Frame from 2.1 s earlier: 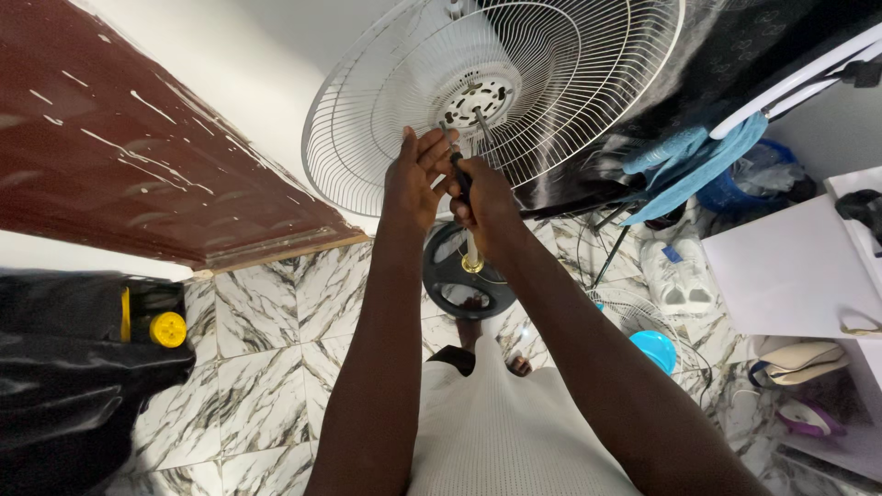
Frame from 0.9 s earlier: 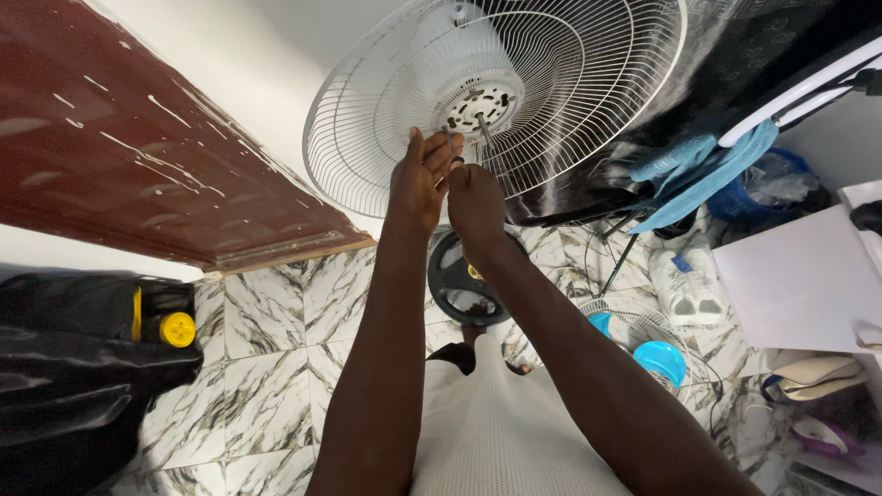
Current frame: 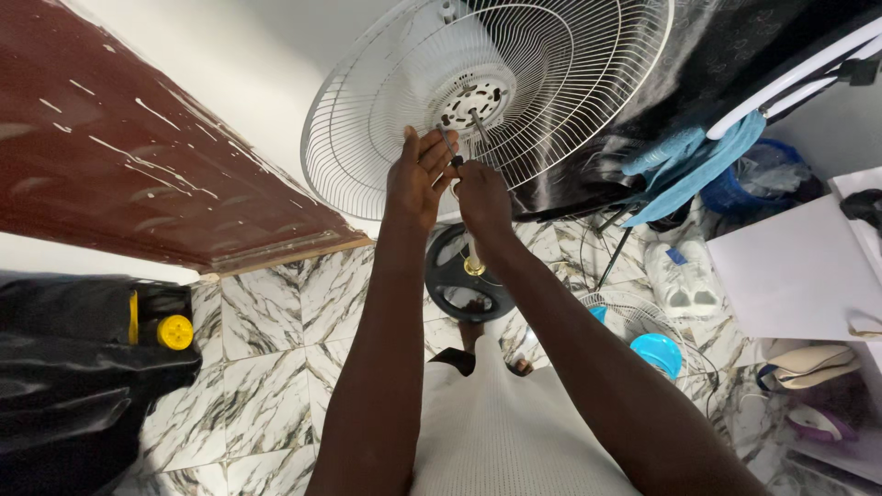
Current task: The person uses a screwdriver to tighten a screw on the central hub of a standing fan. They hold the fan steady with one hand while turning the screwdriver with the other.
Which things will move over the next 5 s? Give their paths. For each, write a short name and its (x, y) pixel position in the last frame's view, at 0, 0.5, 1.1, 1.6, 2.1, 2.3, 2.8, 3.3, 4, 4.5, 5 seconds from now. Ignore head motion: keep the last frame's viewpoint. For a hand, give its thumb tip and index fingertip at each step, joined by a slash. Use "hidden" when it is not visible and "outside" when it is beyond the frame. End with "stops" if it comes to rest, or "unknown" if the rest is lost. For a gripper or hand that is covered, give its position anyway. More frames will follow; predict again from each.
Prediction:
right hand: (468, 166)/(447, 179) (455, 171)/(440, 170) (454, 181)/(436, 189) (450, 178)/(436, 190) (450, 180)/(448, 192) (449, 181)/(453, 186) (448, 178)/(441, 188) (451, 181)/(436, 192) (449, 179)/(447, 186) (448, 177)/(441, 185) (455, 185)/(443, 199)

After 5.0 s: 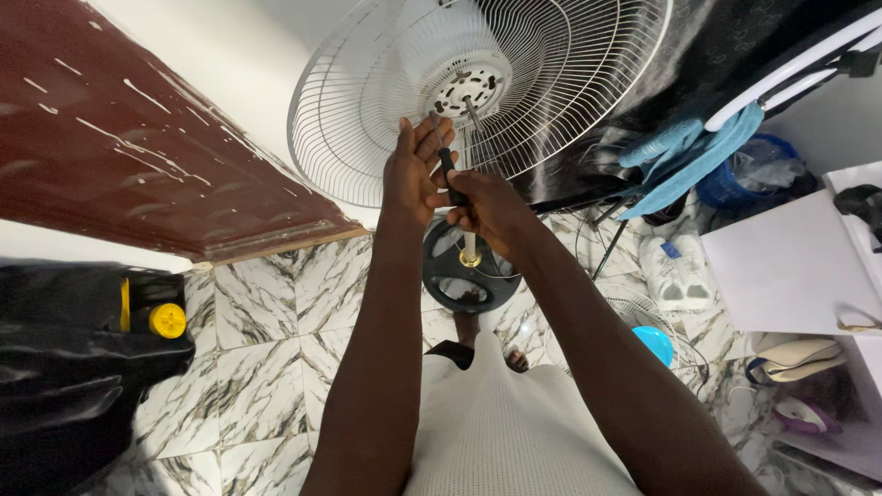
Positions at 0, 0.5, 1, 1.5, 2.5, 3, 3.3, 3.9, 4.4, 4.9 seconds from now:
right hand: (456, 175)/(444, 189) (454, 165)/(437, 179) (449, 170)/(449, 178) (452, 157)/(444, 178) (451, 167)/(462, 172) (452, 167)/(443, 180) (457, 170)/(440, 185) (451, 173)/(442, 187) (449, 174)/(456, 183) (452, 171)/(462, 179)

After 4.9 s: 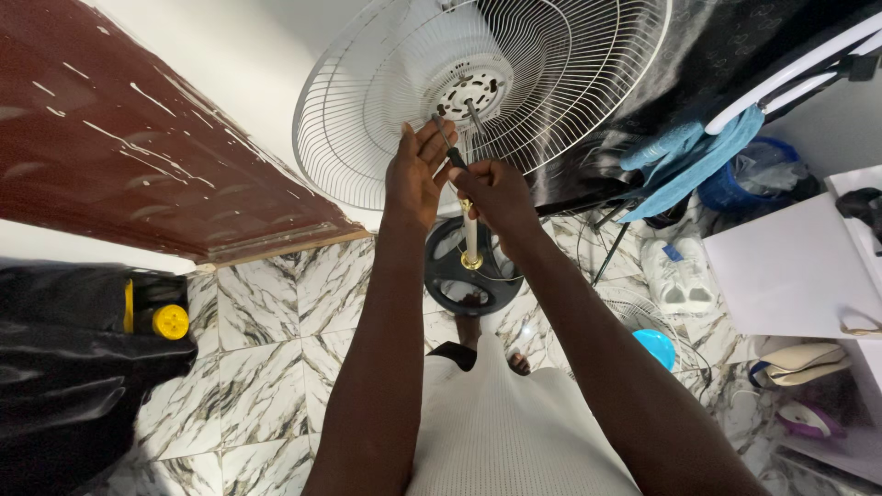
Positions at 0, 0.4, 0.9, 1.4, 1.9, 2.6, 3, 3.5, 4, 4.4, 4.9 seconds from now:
right hand: (453, 173)/(463, 180) (460, 176)/(447, 187) (454, 176)/(453, 180) (452, 174)/(457, 185) (459, 169)/(441, 184) (450, 176)/(451, 176) (456, 170)/(448, 185) stops

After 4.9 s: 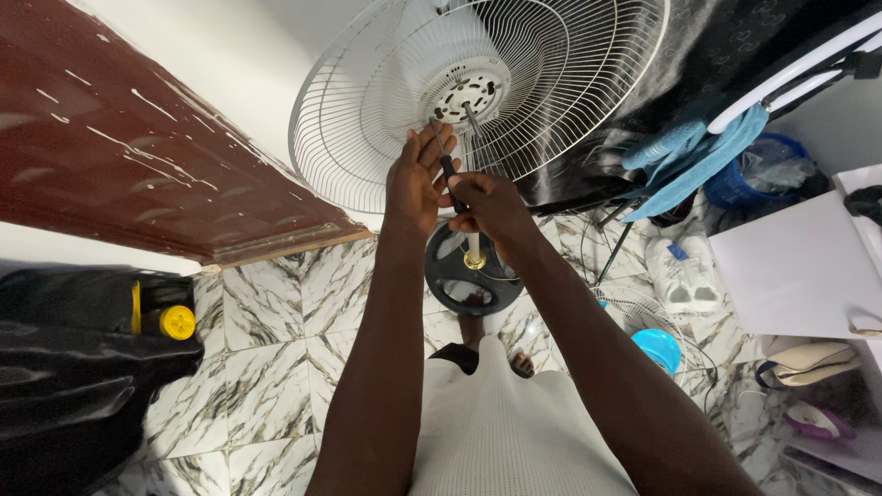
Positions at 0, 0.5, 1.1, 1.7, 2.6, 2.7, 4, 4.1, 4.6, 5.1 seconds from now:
right hand: (456, 178)/(444, 190) (448, 182)/(443, 194) (448, 185)/(443, 191) (443, 182)/(442, 190) (436, 186)/(447, 185) (435, 188)/(450, 185) (440, 185)/(446, 190) (440, 185)/(448, 191) (439, 183)/(438, 195) (448, 193)/(439, 196)

